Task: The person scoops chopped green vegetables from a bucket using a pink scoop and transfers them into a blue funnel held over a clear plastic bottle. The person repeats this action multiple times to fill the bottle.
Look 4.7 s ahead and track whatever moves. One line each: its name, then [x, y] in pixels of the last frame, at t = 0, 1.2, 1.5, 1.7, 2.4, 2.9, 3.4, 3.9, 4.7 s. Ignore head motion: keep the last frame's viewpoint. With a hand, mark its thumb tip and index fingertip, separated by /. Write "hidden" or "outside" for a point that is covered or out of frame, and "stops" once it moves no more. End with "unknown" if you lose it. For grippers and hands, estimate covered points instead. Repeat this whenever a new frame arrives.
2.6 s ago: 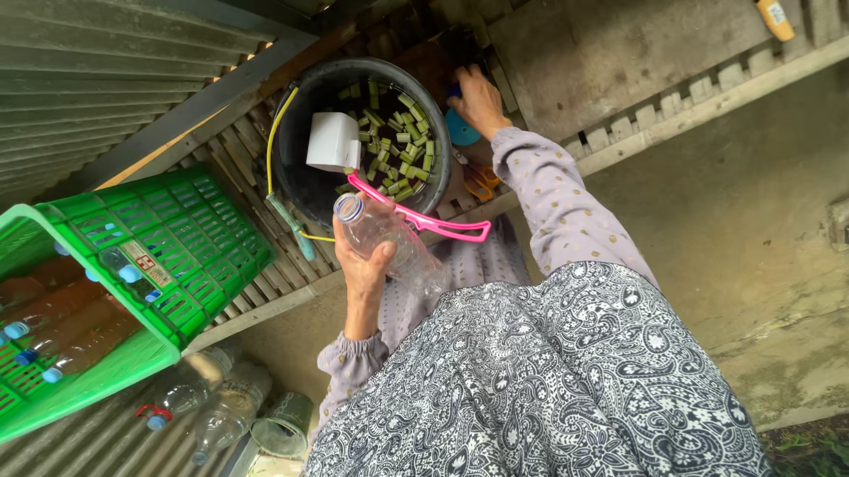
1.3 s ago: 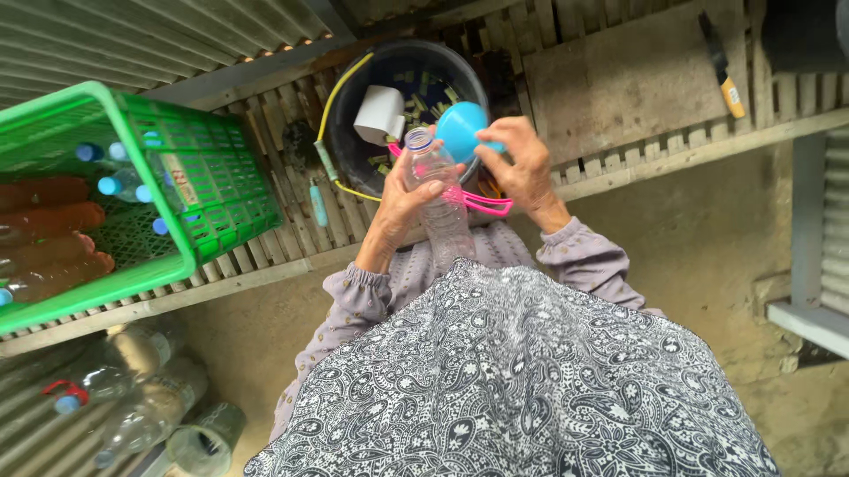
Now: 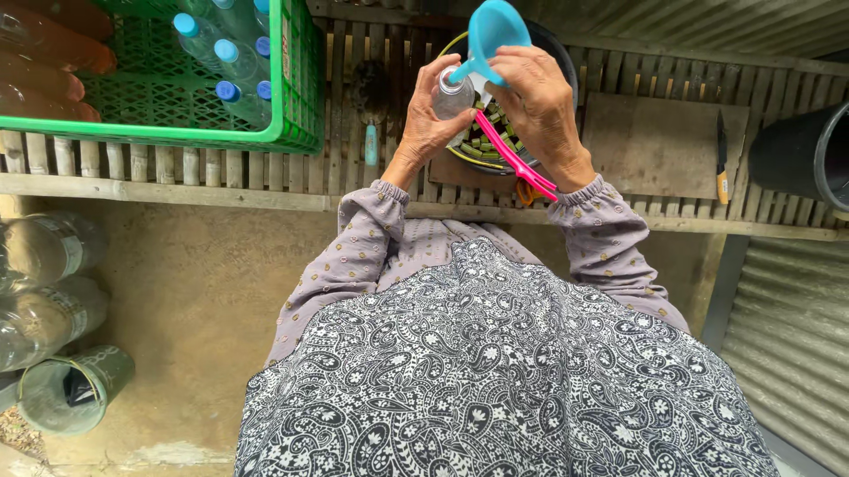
clear plastic bottle: [451, 95] [462, 132] [464, 131] [465, 135] hidden hidden hidden hidden hidden
blue plastic funnel: [494, 40] [458, 78] [451, 76] [452, 84] [445, 91] [458, 90] [461, 91] [461, 90] [474, 69]
white scoop with pink handle: [488, 130] [494, 115] [507, 110] [520, 107] [545, 112] [532, 123] [524, 136] [534, 142] [594, 75]
left hand: [478, 115]/[457, 59] [480, 100]/[446, 76] [473, 92]/[460, 84] [472, 100]/[452, 83] [468, 106]/[458, 91] [479, 101]/[446, 81] [487, 105]/[448, 81] [488, 103]/[447, 78] [497, 88]/[477, 69]
right hand: [489, 86]/[490, 67] [508, 129]/[517, 122] [530, 139]/[529, 130] [549, 142]/[546, 119] [563, 143]/[563, 129] [556, 142]/[554, 139] [548, 154]/[548, 154] [560, 160]/[555, 158] [613, 129]/[607, 110]

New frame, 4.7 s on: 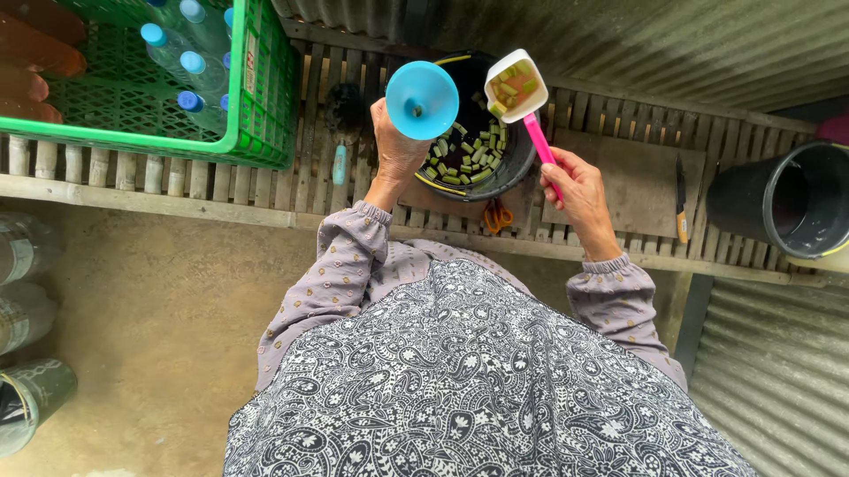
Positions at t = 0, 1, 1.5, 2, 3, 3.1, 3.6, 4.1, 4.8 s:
blue plastic funnel: [422, 101] [434, 85] [436, 85] [431, 73] [427, 80] stops
white scoop with pink handle: [529, 117] [488, 72] [490, 69] [488, 74] [477, 72] stops
left hand: [444, 120]/[425, 101] [448, 100]/[433, 99] [449, 99]/[434, 91] [445, 90]/[431, 86] [443, 90]/[424, 77] [444, 89]/[423, 78] [445, 87]/[424, 78] [447, 90]/[428, 84] [450, 94]/[433, 88]
right hand: [546, 166]/[541, 149] [514, 142]/[517, 103] [515, 138]/[518, 105] [512, 141]/[516, 103] [504, 134]/[505, 100] [504, 137]/[506, 103] stops

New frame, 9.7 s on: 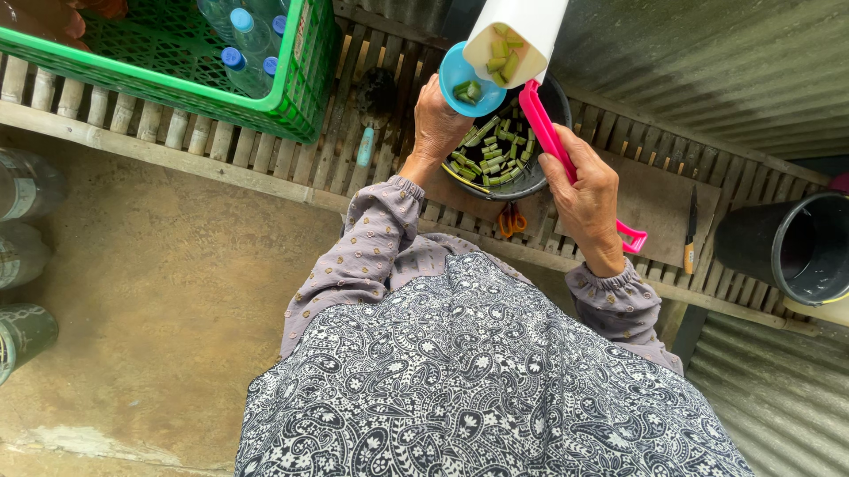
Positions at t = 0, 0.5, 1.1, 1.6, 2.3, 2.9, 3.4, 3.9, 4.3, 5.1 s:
blue plastic funnel: [470, 83] [469, 86] [466, 85] [465, 86] [469, 90] [479, 99] [478, 98] [474, 91] stops
white scoop with pink handle: [529, 90] [526, 92] [522, 93] [518, 96] [523, 97] [536, 115] [527, 123] [522, 112] stops
left hand: [484, 96]/[467, 89] [486, 98]/[467, 91] [482, 95]/[464, 91] [480, 94]/[461, 85] [484, 102]/[472, 87] [492, 116]/[479, 100] [490, 114]/[477, 95] [484, 107]/[473, 92] [486, 107]/[476, 91] [491, 106]/[478, 91]
right hand: [542, 157]/[552, 124] [539, 158]/[548, 125] [536, 157]/[546, 123] [533, 160]/[544, 127] [533, 164]/[547, 131] [529, 182]/[546, 156] [522, 188]/[541, 161] [516, 176]/[535, 148] stops

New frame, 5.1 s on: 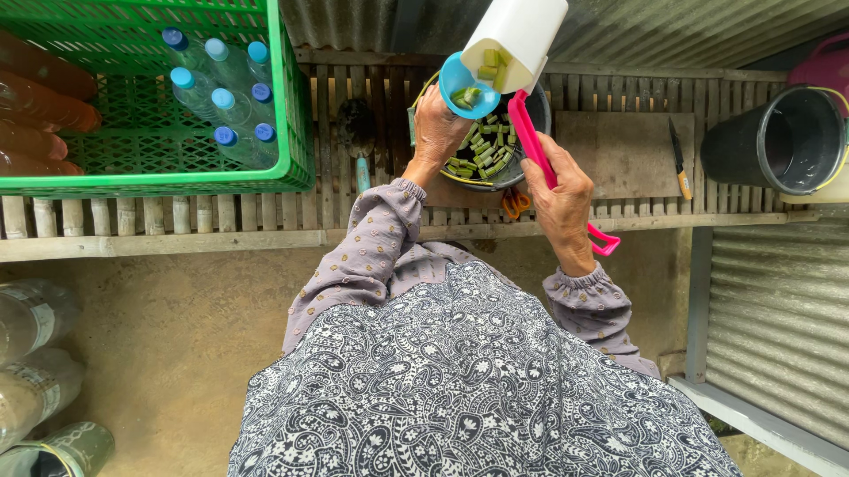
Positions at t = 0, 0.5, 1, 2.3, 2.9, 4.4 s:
blue plastic funnel: [466, 90] [466, 92] [463, 100] [475, 99] [449, 109] [446, 108]
white scoop with pink handle: [517, 101] [511, 111] [503, 116] [524, 104] [507, 146] [480, 172]
left hand: [485, 104]/[469, 93] [481, 102]/[469, 94] [483, 105]/[470, 94] [488, 111]/[473, 97] [467, 127]/[453, 112] [465, 121]/[453, 111]
right hand: [524, 163]/[536, 133] [525, 169]/[534, 139] [525, 170]/[531, 142] [530, 168]/[539, 138] [522, 173]/[523, 160] [502, 186]/[499, 186]

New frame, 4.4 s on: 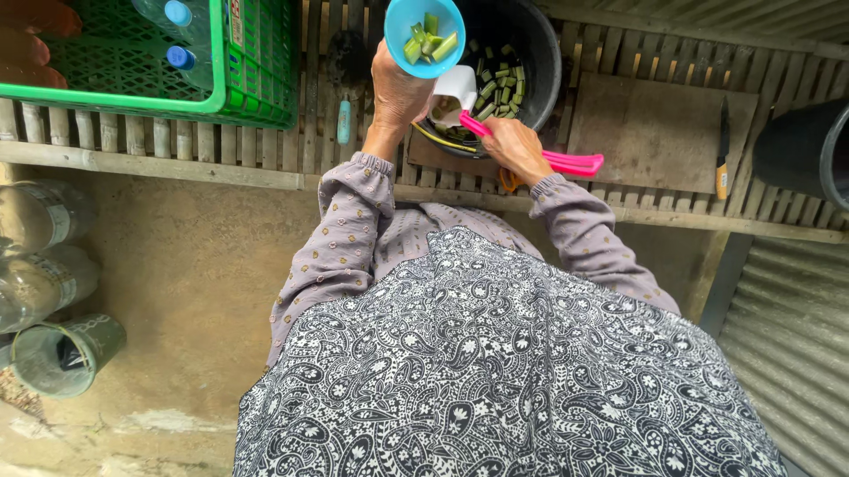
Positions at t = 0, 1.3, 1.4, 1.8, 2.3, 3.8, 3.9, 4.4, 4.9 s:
blue plastic funnel: [424, 36] [427, 21] stops
white scoop with pink handle: [467, 117] [485, 9] [479, 10] [475, 6] [481, 8] [479, 14] [477, 15] [480, 15] [474, 26]
left hand: [446, 53]/[433, 39] [451, 36]/[439, 22] stops
right hand: [489, 134]/[486, 133] [518, 88]/[519, 53] [514, 91]/[517, 53] [506, 86]/[513, 43] [512, 88]/[516, 48] [510, 93]/[514, 51] stops

